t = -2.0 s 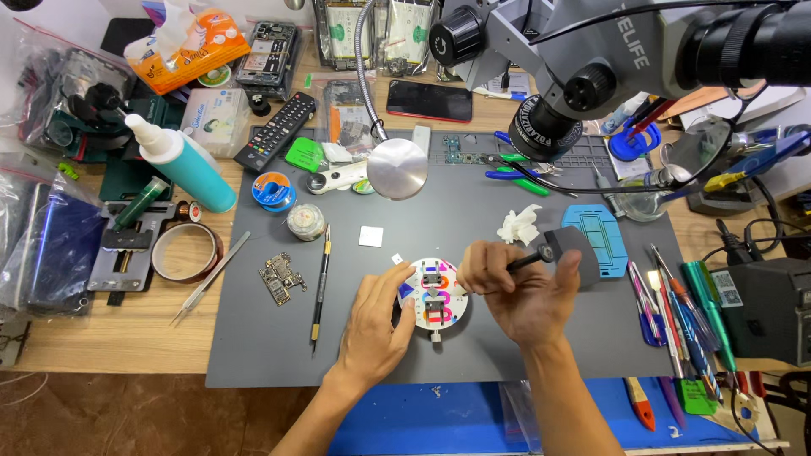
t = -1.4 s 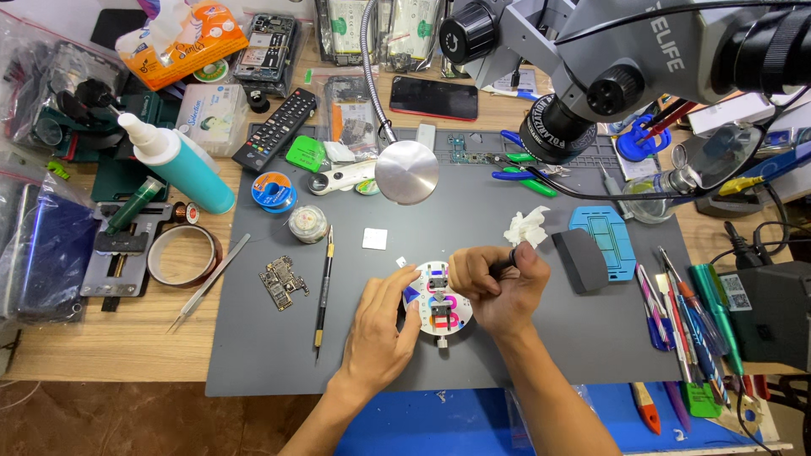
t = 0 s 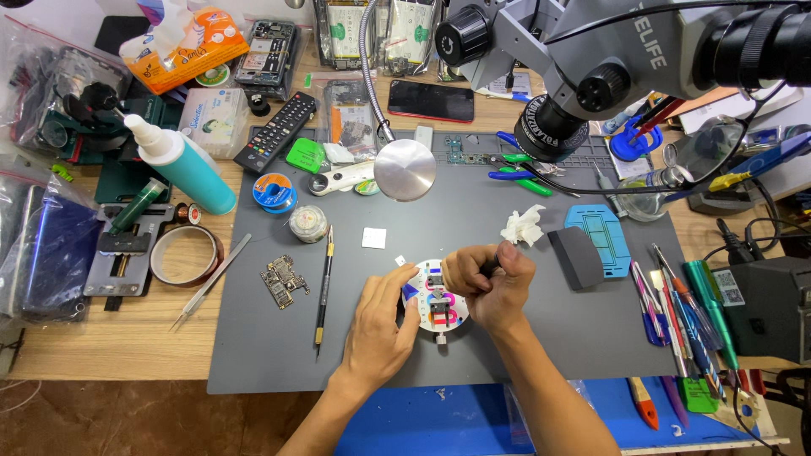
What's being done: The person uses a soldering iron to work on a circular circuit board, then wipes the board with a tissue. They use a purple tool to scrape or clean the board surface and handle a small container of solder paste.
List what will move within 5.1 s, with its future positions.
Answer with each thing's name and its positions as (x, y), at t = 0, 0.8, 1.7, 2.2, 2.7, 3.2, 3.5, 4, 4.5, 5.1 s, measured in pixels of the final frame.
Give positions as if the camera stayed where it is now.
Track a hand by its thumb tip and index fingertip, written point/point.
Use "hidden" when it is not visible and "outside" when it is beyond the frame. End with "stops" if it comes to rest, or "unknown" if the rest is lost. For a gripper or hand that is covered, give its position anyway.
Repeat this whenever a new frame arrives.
dark purple flux syringe: (484, 270) (481, 271) (481, 267) (481, 270) (484, 270) (514, 258) (438, 413) (433, 417) stops
left hand: (412, 302)/(416, 271) (412, 301)/(417, 271) (411, 302)/(416, 270) (411, 301)/(416, 271) (412, 301)/(416, 270) (409, 302)/(416, 270) (409, 300)/(417, 268) (423, 307)/(422, 267) (392, 323)/(380, 252) (414, 332)/(404, 271)
right hand: (503, 244)/(488, 286) (491, 248)/(482, 290) (494, 241)/(482, 282) (495, 245)/(483, 286) (500, 243)/(486, 285) (579, 247)/(512, 278) (429, 424)/(421, 412) (534, 370)/(532, 345) outside outside

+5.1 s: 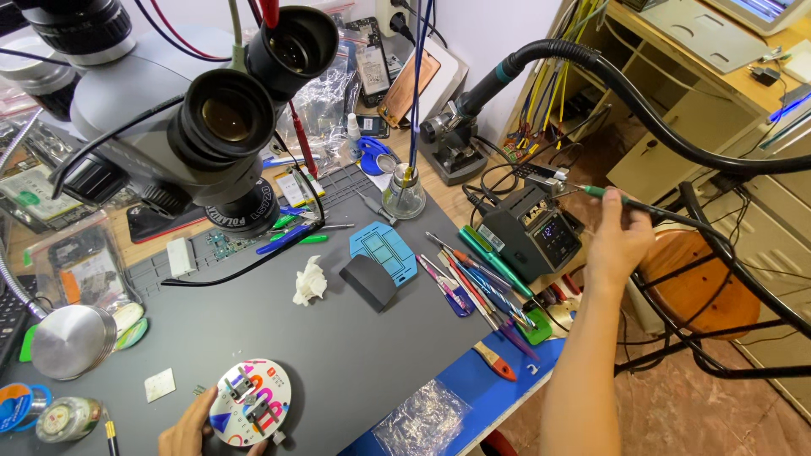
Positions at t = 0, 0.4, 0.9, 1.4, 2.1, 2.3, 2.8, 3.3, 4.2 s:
round white board holder with colorful print: (250, 402) (251, 401) (222, 416) (210, 416) stops
green and black soldering iron: (621, 200) (643, 265) (337, 366) (329, 369) (329, 375) (327, 375) stops
left hand: (267, 440)/(231, 385) (270, 436)/(220, 383) (266, 446)/(208, 376) (259, 446)/(207, 385) stops
right hand: (610, 195)/(609, 191) (638, 258)/(635, 255) (310, 380)/(303, 368) (300, 381)/(300, 375) (300, 389)/(297, 381) (300, 389)/(295, 384) (299, 389)/(296, 384) (298, 390)/(294, 383) (291, 394)/(288, 387)

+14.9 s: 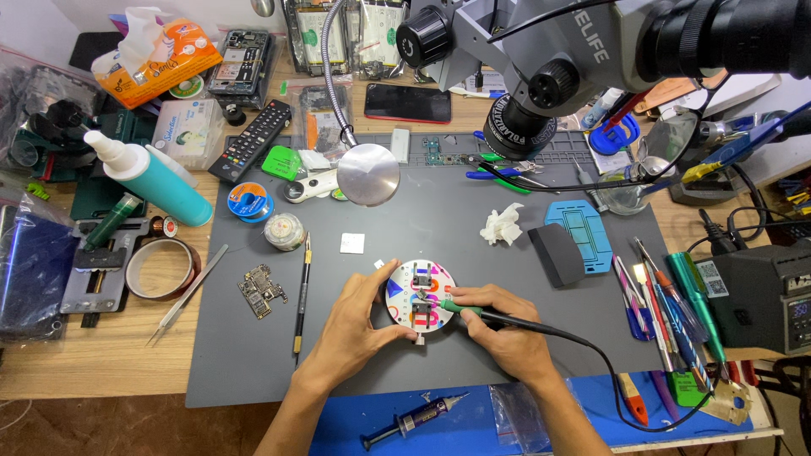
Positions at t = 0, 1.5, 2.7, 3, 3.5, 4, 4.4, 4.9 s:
green and black soldering iron: (489, 317) (556, 351) (524, 284) (554, 318) (613, 341) (559, 289) (632, 347) (592, 353)
crumpled white tissue: (502, 225) (502, 225) (504, 228) (506, 240) (508, 239) (496, 240) stops
left hand: (417, 337)/(397, 262) (416, 340)/(395, 263) (487, 242)/(493, 220) (484, 238)/(485, 231) (511, 257)/(512, 214) (485, 248)/(485, 235) (468, 241)/(475, 216) (423, 349)/(421, 267)
right hand: (463, 312)/(454, 306) (537, 346)/(530, 329) (511, 268)/(515, 253) (531, 299)/(532, 288) (608, 322)/(590, 310) (538, 275)/(531, 259) (616, 328)/(611, 316) (587, 341)/(581, 327)

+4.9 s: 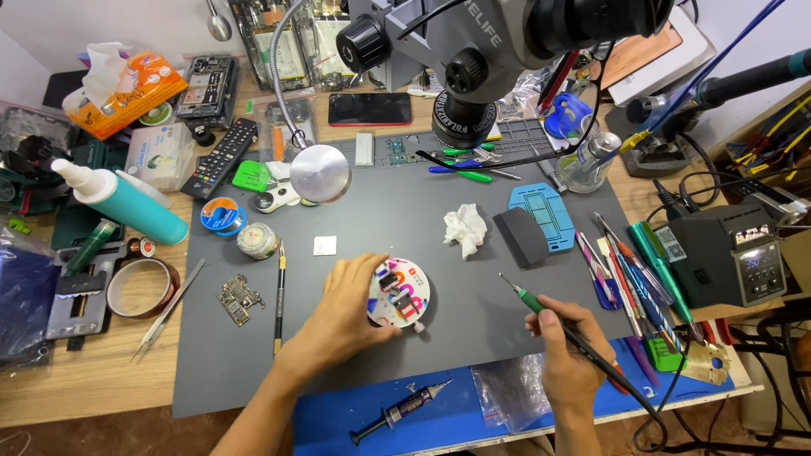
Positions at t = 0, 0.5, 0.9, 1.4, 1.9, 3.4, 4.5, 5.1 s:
round white board holder with colorful print: (397, 293) (397, 306) stops
green and black soldering iron: (555, 323) (502, 337) (458, 349) (451, 346) (449, 347) (450, 342) stops
left hand: (398, 338)/(389, 260) (420, 337)/(374, 274) (416, 345)/(370, 276) (407, 346)/(375, 276) stops
right hand: (548, 311)/(543, 299) (482, 326)/(477, 316) (433, 346)/(427, 322) (429, 339)/(423, 328) (425, 343)/(417, 326) (424, 337)/(418, 320) stops

